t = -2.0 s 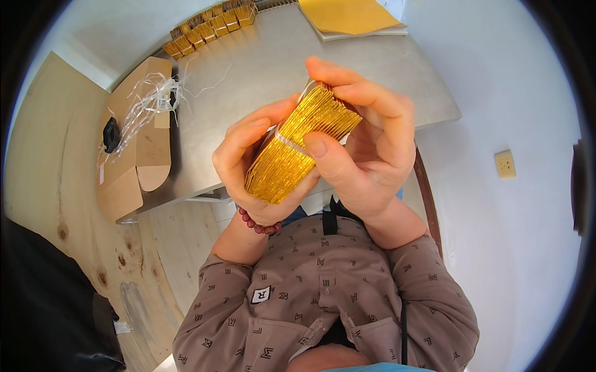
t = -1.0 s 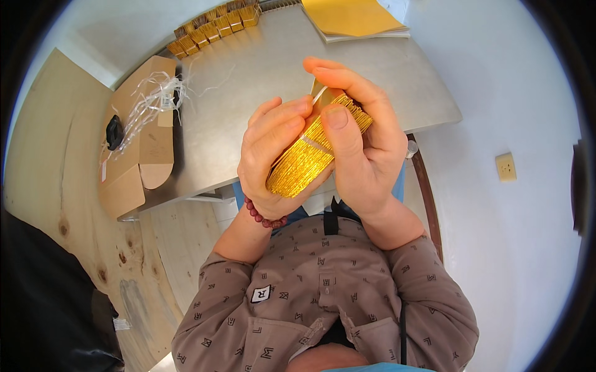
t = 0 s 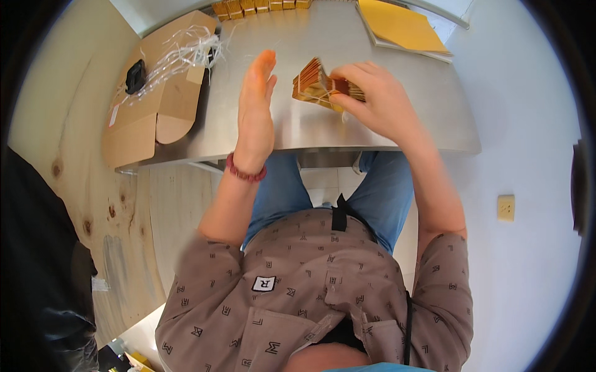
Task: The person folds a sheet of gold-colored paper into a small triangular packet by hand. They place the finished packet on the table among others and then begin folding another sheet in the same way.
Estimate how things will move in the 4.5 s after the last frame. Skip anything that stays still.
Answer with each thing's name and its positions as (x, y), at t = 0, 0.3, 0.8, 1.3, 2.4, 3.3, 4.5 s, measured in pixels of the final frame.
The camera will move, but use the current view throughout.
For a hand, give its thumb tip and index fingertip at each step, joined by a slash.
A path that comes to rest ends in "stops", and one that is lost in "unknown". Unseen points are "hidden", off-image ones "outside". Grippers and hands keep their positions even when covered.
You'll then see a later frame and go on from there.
banded bundle of folded gold paper: (326, 90) (333, 93) (333, 87) (337, 86) outside outside outside
left hand: (244, 75)/(266, 53) (317, 78)/(288, 63) (325, 76)/(310, 60) (337, 88)/(316, 66) (314, 80)/(310, 69) (313, 84)/(312, 71) (311, 79)/(310, 70)
right hand: (337, 97)/(339, 81) (348, 91)/(365, 52) (342, 79)/(353, 64) (354, 98)/(362, 68) outside outside (409, 52)/(411, 51)

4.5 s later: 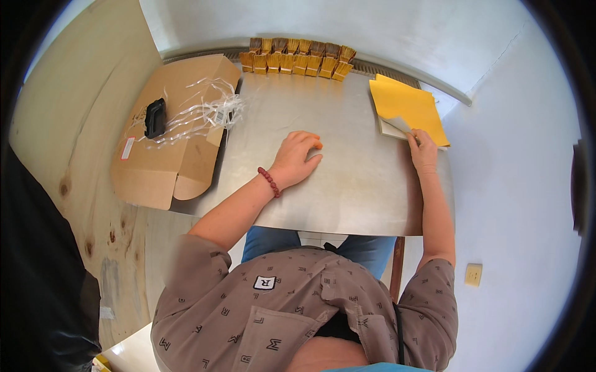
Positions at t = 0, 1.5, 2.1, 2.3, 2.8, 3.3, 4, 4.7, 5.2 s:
gold foil sheet with white back: (408, 109) (403, 122) (408, 119) (421, 112) (362, 173) (318, 98) (266, 179) (304, 180) (317, 171)
gold foil sheet with white back: hidden (374, 131) (384, 137) (395, 139) (306, 206) (300, 187) (356, 141) (401, 106) (401, 106)
left hand: (318, 157)/(318, 148) (316, 153)/(316, 147) (316, 151)/(317, 145) (331, 151)/(329, 123) (331, 148)/(333, 141) (251, 94)/(249, 92) (228, 139)/(245, 138) (269, 145)/(279, 142) (264, 134)/(268, 135)
right hand: (410, 135)/(412, 133) (403, 150)/(406, 150) (422, 144)/(421, 142) (438, 144)/(438, 140) (402, 176)/(408, 152) (332, 198)/(348, 164) (398, 159)/(397, 143) (397, 151)/(399, 135) (379, 181)/(338, 171)

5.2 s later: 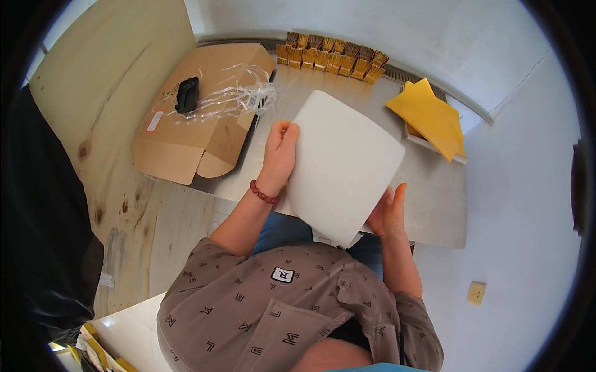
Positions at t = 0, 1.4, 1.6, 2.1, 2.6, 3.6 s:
gold foil sheet with white back: (343, 166) (351, 183) (349, 186) (352, 180) (353, 175) (351, 180)
left hand: (294, 124)/(298, 126) (305, 225)/(320, 210) (304, 221)/(319, 210) (327, 157)/(323, 159) (327, 149)/(324, 147) (327, 154)/(333, 135)
right hand: (400, 183)/(361, 170) (379, 241)/(378, 216) (382, 243)/(379, 223) (395, 194)/(397, 191) (394, 181)/(399, 174) (391, 185)/(392, 181)

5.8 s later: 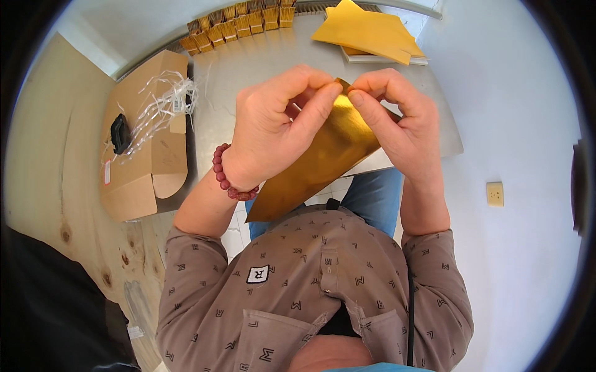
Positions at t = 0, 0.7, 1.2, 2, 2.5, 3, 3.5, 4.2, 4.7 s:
gold foil sheet with white back: (321, 153) (326, 127) (328, 129) (310, 154) (308, 160) (309, 162) (308, 162) (330, 121) (324, 119)
left hand: (328, 90)/(326, 86) (289, 63)/(291, 67) (288, 71)/(289, 77) (330, 93)/(326, 92) (325, 105)/(321, 102) (328, 107)/(327, 105) (333, 108)/(331, 106) (296, 114)/(296, 111) (266, 111)/(263, 109)
right hand: (354, 97)/(357, 91) (364, 73)/(362, 79) (383, 70)/(383, 97) (346, 98)/(344, 82) (351, 98)/(351, 93) (351, 99)/(351, 95) (353, 100)/(354, 98) (391, 83)/(389, 80) (418, 78)/(415, 78)

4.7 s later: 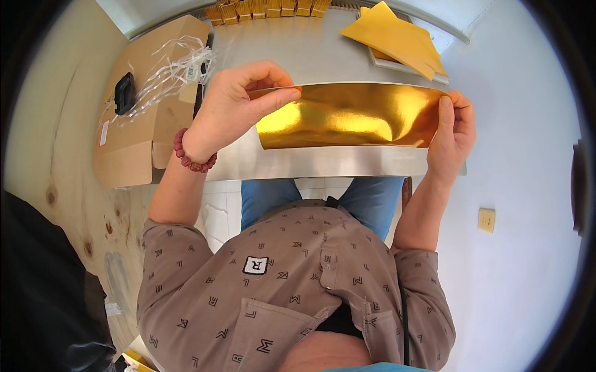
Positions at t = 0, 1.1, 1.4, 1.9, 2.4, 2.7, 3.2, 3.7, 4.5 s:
gold foil sheet with white back: (349, 116) (333, 122) (332, 116) (335, 119) (338, 121) (340, 119) (346, 115) (342, 114) (338, 116)
left hand: (292, 95)/(288, 93) (289, 97)/(283, 102) (290, 95)/(285, 99) (299, 101)/(300, 91) (313, 115)/(329, 104) (322, 113)/(325, 109) (343, 128)/(326, 113) (339, 139)/(328, 102) (341, 137)/(330, 100)
right hand: (446, 97)/(442, 96) (392, 100)/(390, 102) (388, 100)/(389, 101) (386, 102)/(388, 100) (382, 104)/(383, 102) (368, 114)/(382, 103) (352, 137)/(383, 103) (353, 139)/(382, 100) (360, 115)/(356, 100)

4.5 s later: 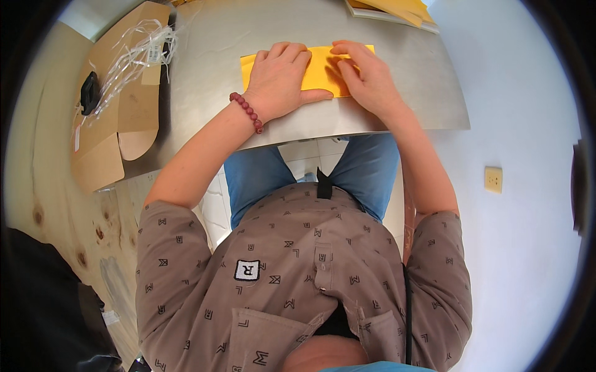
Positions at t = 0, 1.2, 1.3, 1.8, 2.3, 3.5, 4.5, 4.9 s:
gold foil sheet with white back: (319, 72) (305, 71) (305, 70) (303, 71) (299, 75) (313, 87) stops
left hand: (326, 95)/(308, 56) (330, 133)/(322, 93) (331, 133)/(321, 93) (251, 129)/(238, 106) (259, 95)/(262, 69) (268, 156)/(268, 118) (299, 158)/(302, 117) (296, 168)/(293, 125)
right hand: (343, 68)/(337, 52) (324, 83)/(322, 54) (326, 82)/(322, 54) (326, 83)/(321, 56) (330, 87)/(324, 60) (333, 130)/(327, 115) (339, 101)/(340, 98) (338, 99)/(337, 89)

